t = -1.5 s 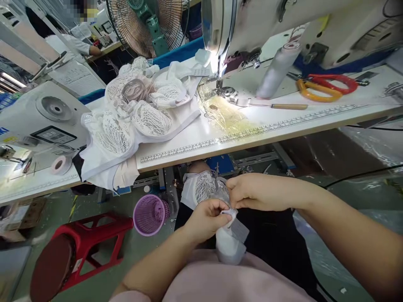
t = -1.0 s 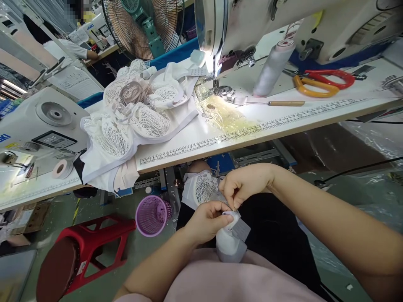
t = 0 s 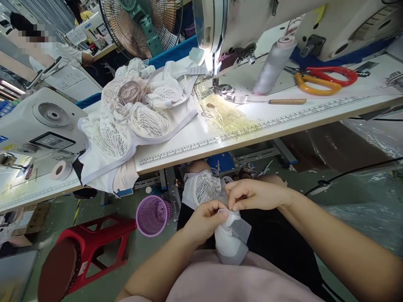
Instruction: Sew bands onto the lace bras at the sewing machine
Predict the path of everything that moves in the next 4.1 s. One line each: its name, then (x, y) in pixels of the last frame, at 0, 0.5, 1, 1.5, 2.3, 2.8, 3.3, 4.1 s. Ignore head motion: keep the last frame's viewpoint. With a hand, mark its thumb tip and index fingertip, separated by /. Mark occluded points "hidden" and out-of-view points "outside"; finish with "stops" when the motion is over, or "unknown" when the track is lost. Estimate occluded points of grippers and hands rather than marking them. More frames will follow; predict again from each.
sewing needle with thread: (229, 210) (233, 211) (234, 213) (232, 215) (232, 214) (234, 215) (235, 215) (218, 197)
left hand: (233, 213)/(227, 216) (237, 217)/(228, 216) (236, 216)/(230, 219) (234, 218)/(233, 220) (234, 217)/(233, 220) (235, 218)/(235, 221) (237, 217)/(235, 221) (224, 201)/(219, 204)
right hand: (233, 211)/(232, 215) (237, 212)/(236, 216) (238, 214)/(237, 218) (240, 218)/(236, 221) (240, 218)/(236, 220) (240, 218)/(237, 223) (240, 218)/(243, 219) (226, 202)/(221, 203)

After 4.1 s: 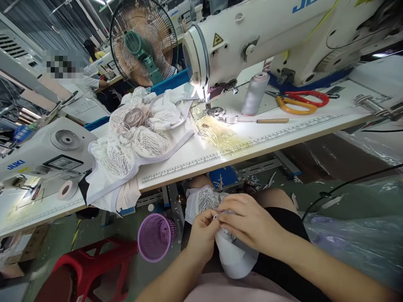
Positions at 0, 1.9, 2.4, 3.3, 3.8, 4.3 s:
sewing needle with thread: (218, 215) (279, 208) (219, 203) (220, 213) (234, 202) (224, 218)
left hand: (224, 218)/(220, 221) (216, 214)/(213, 208) (211, 219)/(212, 214) (219, 227)/(221, 228) (229, 224)/(222, 226) (230, 223)/(225, 227)
right hand: (226, 219)/(221, 220) (271, 211)/(263, 211) (224, 203)/(222, 208) (221, 208)/(223, 215) (236, 204)/(235, 208) (223, 217)/(226, 222)

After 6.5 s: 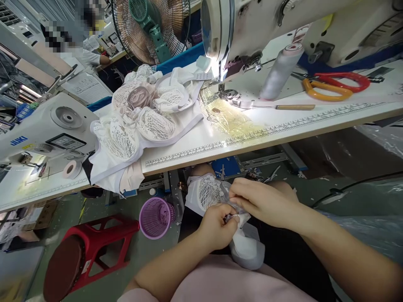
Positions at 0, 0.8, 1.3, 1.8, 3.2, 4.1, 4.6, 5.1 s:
sewing needle with thread: (231, 201) (239, 213) (236, 206) (236, 215) (230, 202) (300, 183) (267, 203) (245, 218)
left hand: (236, 219)/(236, 222) (232, 214)/(232, 218) (238, 221)/(238, 226) (235, 214)/(232, 216) (234, 215)/(231, 221) (236, 215)/(232, 220) (238, 216)/(236, 218) (245, 220)/(236, 217)
right hand: (234, 197)/(242, 206) (244, 212)/(254, 222) (239, 200)/(251, 211) (240, 220)/(247, 233) (233, 199)/(234, 207) (313, 175)/(311, 180) unknown

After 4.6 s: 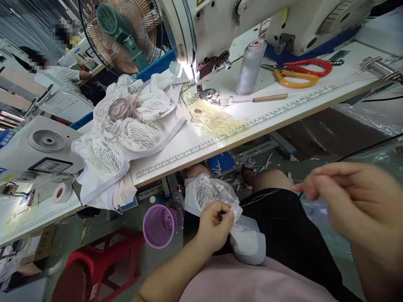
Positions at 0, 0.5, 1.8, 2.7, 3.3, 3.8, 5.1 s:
white lace bra: (229, 216) (229, 215) (229, 214) (229, 215) (239, 219) (234, 216) (232, 213)
sewing needle with thread: (257, 199) (239, 216) (240, 218) (240, 220) (230, 183) (354, 168) (383, 155)
left hand: (233, 215)/(231, 218) (239, 219)/(231, 217) (236, 214)/(233, 219) (234, 215)/(232, 221) (239, 217)/(237, 226) (233, 212)/(232, 213) (235, 209)/(232, 212)

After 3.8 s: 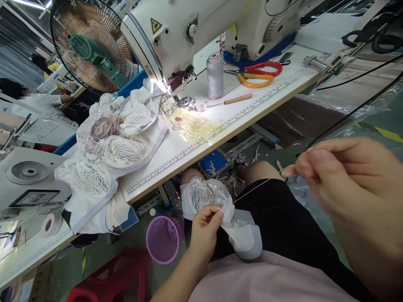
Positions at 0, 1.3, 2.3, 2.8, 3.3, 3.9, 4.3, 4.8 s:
sewing needle with thread: (303, 156) (325, 141) (222, 207) (227, 208) (224, 206) (210, 202) (209, 199) (211, 197)
left hand: (223, 213)/(224, 214) (224, 209)/(223, 213) (227, 210)/(225, 213) (226, 212)/(223, 215) (225, 212)/(220, 214) (227, 215)/(217, 219) stops
right hand: (307, 153)/(305, 156) (328, 137)/(326, 140) (222, 206)/(224, 210) (227, 208)/(228, 206) (226, 206)/(231, 209) (218, 200)/(222, 208) (217, 199)/(223, 206) (217, 196)/(223, 203)

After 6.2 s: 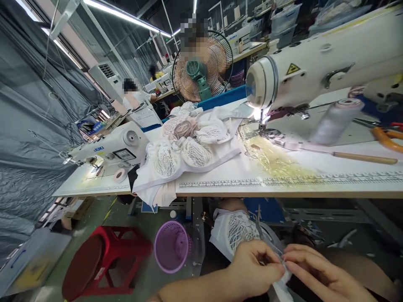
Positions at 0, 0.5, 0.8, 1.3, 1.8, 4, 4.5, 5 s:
white lace bra: (255, 247) (274, 273) (279, 273) (280, 268) (281, 266) (253, 249) (255, 256) (257, 255)
scissors with red and orange handles: (389, 134) (389, 134) (389, 134) (389, 134) (389, 134) hidden (272, 223) (268, 219)
sewing needle with thread: (283, 260) (283, 255) (283, 248) outside outside hidden hidden hidden
left hand: (298, 274)/(279, 271) (285, 271)/(276, 269) (283, 271)/(277, 269) (274, 261)/(269, 259) (278, 259)/(274, 257) (250, 237)/(245, 232) (252, 240)/(248, 238) (249, 238)/(248, 237)
right hand: (287, 264)/(285, 263) (284, 251)/(290, 266) (287, 243)/(293, 256) outside outside unknown

